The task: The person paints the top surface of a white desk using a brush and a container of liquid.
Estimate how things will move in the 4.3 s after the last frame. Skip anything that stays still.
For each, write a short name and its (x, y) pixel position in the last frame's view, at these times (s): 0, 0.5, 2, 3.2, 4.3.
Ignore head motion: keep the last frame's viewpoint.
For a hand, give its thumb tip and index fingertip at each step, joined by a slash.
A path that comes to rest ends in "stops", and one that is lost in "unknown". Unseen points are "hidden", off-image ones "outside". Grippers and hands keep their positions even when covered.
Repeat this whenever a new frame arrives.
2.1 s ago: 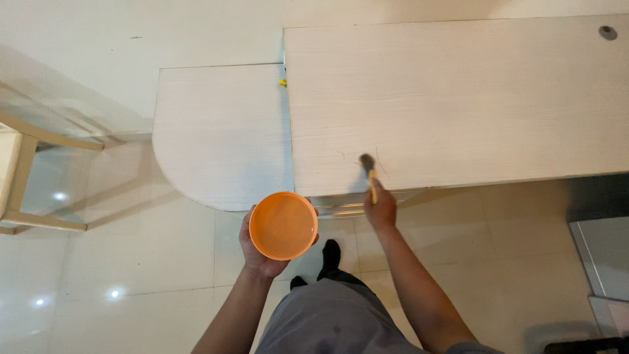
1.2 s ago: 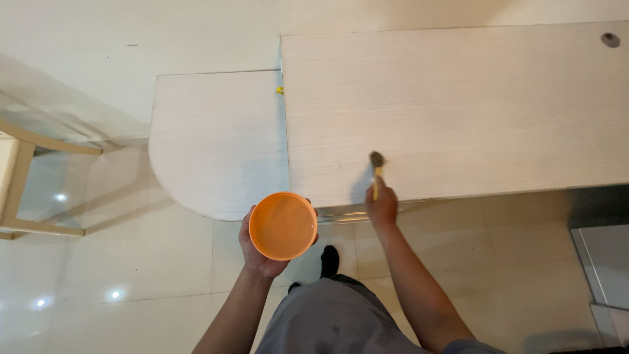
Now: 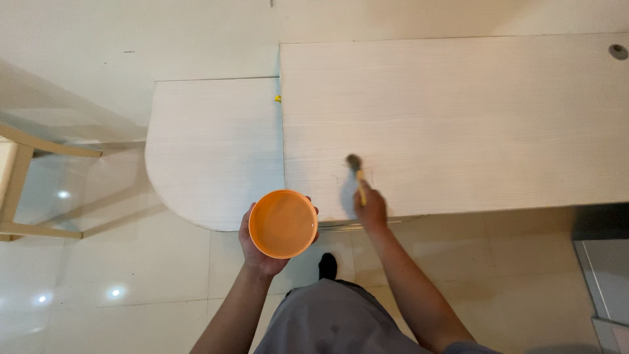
orange plastic bowl: (283, 224) (289, 218) (289, 181) (293, 166) (296, 154)
paintbrush with wooden handle: (359, 176) (321, 175) (338, 166) (380, 155) (349, 148)
left hand: (251, 203)/(292, 194) (259, 197)/(294, 187) (259, 161)/(300, 154) (263, 147)/(303, 139) (267, 133)/(307, 127)
right hand: (357, 193)/(362, 180) (322, 193)/(325, 178) (336, 184)/(340, 169) (374, 170)/(381, 159) (349, 165)/(351, 151)

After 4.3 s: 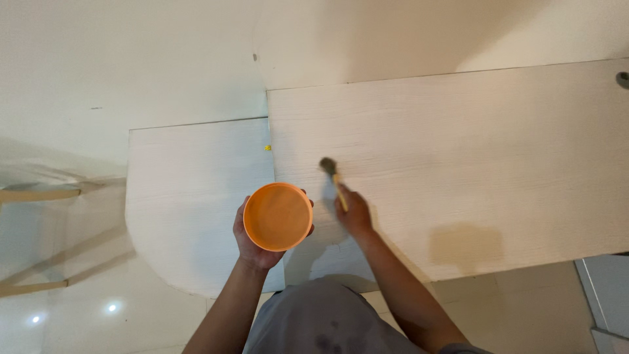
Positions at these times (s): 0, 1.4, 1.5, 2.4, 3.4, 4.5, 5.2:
orange plastic bowl: (278, 216) (278, 210) (277, 208) (283, 196) (288, 181) (287, 184) (284, 185)
paintbrush with wooden handle: (336, 181) (330, 167) (340, 165) (377, 148) (343, 142) (374, 124) (364, 130)
left hand: (246, 196)/(288, 186) (247, 190)/(285, 178) (246, 188)/(285, 177) (252, 177)/(290, 166) (258, 164)/(297, 153) (257, 165)/(296, 156) (254, 169)/(290, 156)
right hand: (337, 199)/(339, 184) (331, 185)/(334, 170) (341, 182)/(344, 167) (373, 164)/(378, 152) (345, 158)/(349, 144) (373, 138)/(377, 125) (361, 146)/(365, 133)

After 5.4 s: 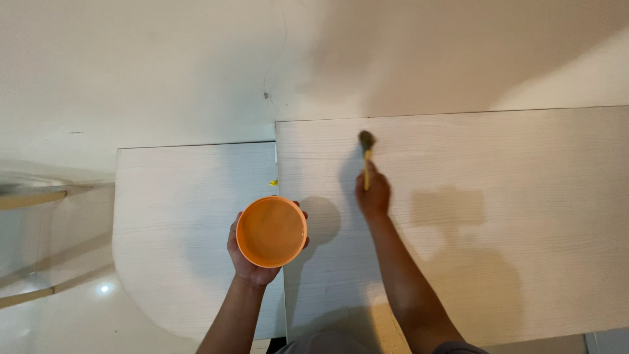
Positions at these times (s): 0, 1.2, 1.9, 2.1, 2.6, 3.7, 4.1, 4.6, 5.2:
orange plastic bowl: (271, 232) (263, 240) (262, 248) (261, 251) (256, 260) (263, 268) (263, 277) (262, 287) (262, 294)
paintbrush with wooden handle: (368, 157) (364, 166) (347, 172) (373, 169) (328, 169) (362, 162) (316, 165) (335, 160) (352, 166)
left hand: (238, 213)/(277, 200) (228, 222)/(267, 207) (226, 229)/(267, 213) (225, 233)/(266, 217) (220, 241)/(263, 226) (228, 250)/(272, 236) (229, 259)/(270, 244) (227, 268)/(270, 255) (229, 276)/(270, 263)
right hand: (362, 173)/(370, 160) (362, 183)/(368, 168) (345, 190)/(350, 173) (368, 185)/(374, 172) (327, 186)/(332, 170) (358, 173)/(364, 163) (317, 180)/(318, 164) (331, 176)/(337, 164) (346, 177)/(353, 168)

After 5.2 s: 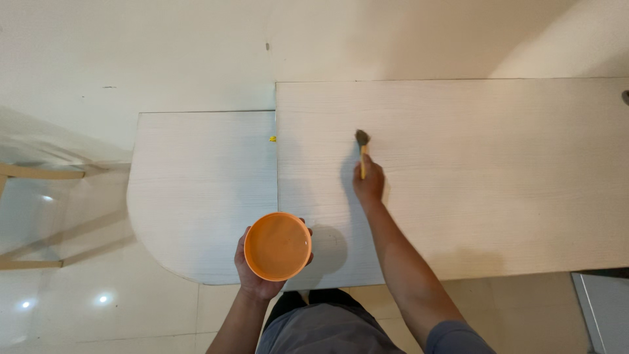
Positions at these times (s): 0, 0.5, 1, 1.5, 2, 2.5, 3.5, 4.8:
orange plastic bowl: (278, 246) (277, 253) (276, 261) (285, 265) (284, 259) (290, 225) (313, 196) (307, 171)
paintbrush with wooden handle: (364, 151) (357, 156) (332, 161) (364, 166) (353, 173) (377, 188) (358, 185) (403, 188)
left hand: (248, 227)/(288, 217) (245, 233)/(286, 223) (246, 241)/(287, 230) (253, 245)/(293, 234) (246, 243)/(286, 232) (251, 212)/(292, 199) (273, 177)/(316, 169) (265, 151)/(311, 142)
right hand: (358, 162)/(364, 154) (355, 169)/(358, 158) (332, 174)/(338, 163) (360, 178)/(365, 168) (350, 186)/(357, 176) (397, 212)/(396, 193) (387, 175)/(374, 174) (439, 212)/(415, 196)

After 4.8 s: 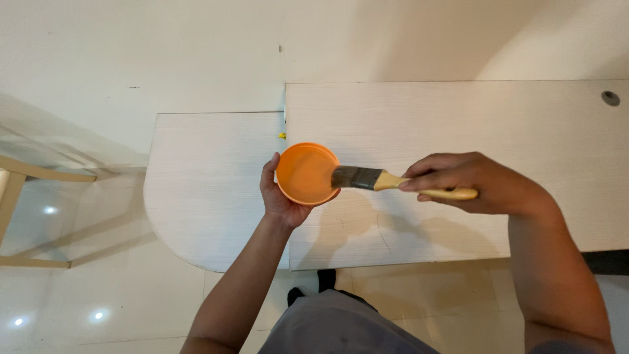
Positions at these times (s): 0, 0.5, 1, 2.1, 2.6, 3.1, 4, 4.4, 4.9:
orange plastic bowl: (309, 174) (315, 174) (313, 174) (310, 168) (314, 167) (275, 181) (245, 269) (238, 277) (225, 284)
paintbrush with wooden handle: (393, 182) (376, 154) (397, 145) (406, 185) (388, 155) (397, 149) (316, 171) (373, 166) (318, 168)
left hand: (272, 156)/(313, 149) (278, 155)/(317, 150) (277, 154)/(316, 149) (273, 148)/(313, 141) (278, 147)/(316, 141) (237, 169)/(272, 155) (207, 266)/(243, 241) (199, 274)/(238, 247) (183, 282)/(223, 254)
right hand: (426, 203)/(404, 189) (407, 124)/(392, 143) (431, 114)/(414, 134) (432, 214)/(419, 197) (418, 139)/(405, 147) (416, 150)/(411, 151) (318, 183)/(318, 173) (367, 174)/(372, 167) (316, 180)/(318, 170)

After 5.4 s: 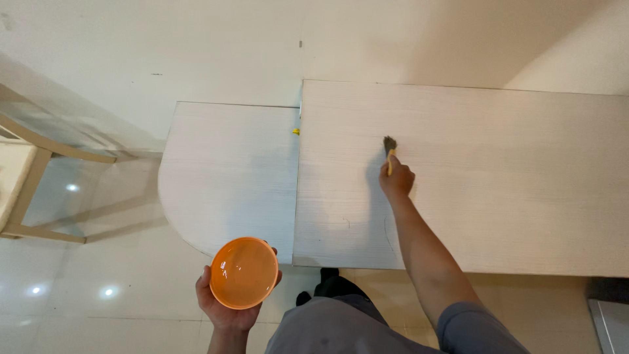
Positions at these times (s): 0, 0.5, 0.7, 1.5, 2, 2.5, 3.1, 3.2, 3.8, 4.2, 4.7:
orange plastic bowl: (244, 272) (246, 274) (248, 275) (253, 282) (256, 283) (262, 282) (289, 278) (293, 278) (284, 286) stops
paintbrush with wooden handle: (391, 154) (341, 156) (372, 156) (345, 162) (370, 168) (364, 173) (334, 180) (331, 180) (373, 186) (338, 191) (355, 192)
left hand: (204, 268)/(244, 243) (205, 270)/(245, 243) (208, 270)/(249, 244) (212, 274)/(255, 249) (216, 274)/(261, 252) (225, 271)/(265, 252) (254, 263)/(290, 250) (259, 261)/(294, 251) (248, 269)/(282, 260) (251, 272)/(289, 260) (250, 271)/(291, 259)
right hand: (386, 162)/(392, 157) (341, 167)/(343, 158) (370, 166)/(373, 159) (346, 175)/(348, 165) (364, 178)/(371, 171) (361, 184)/(365, 175) (335, 192)/(338, 182) (331, 193)/(333, 183) (367, 196)/(373, 188) (336, 202)/(339, 193) (349, 203)/(355, 193)

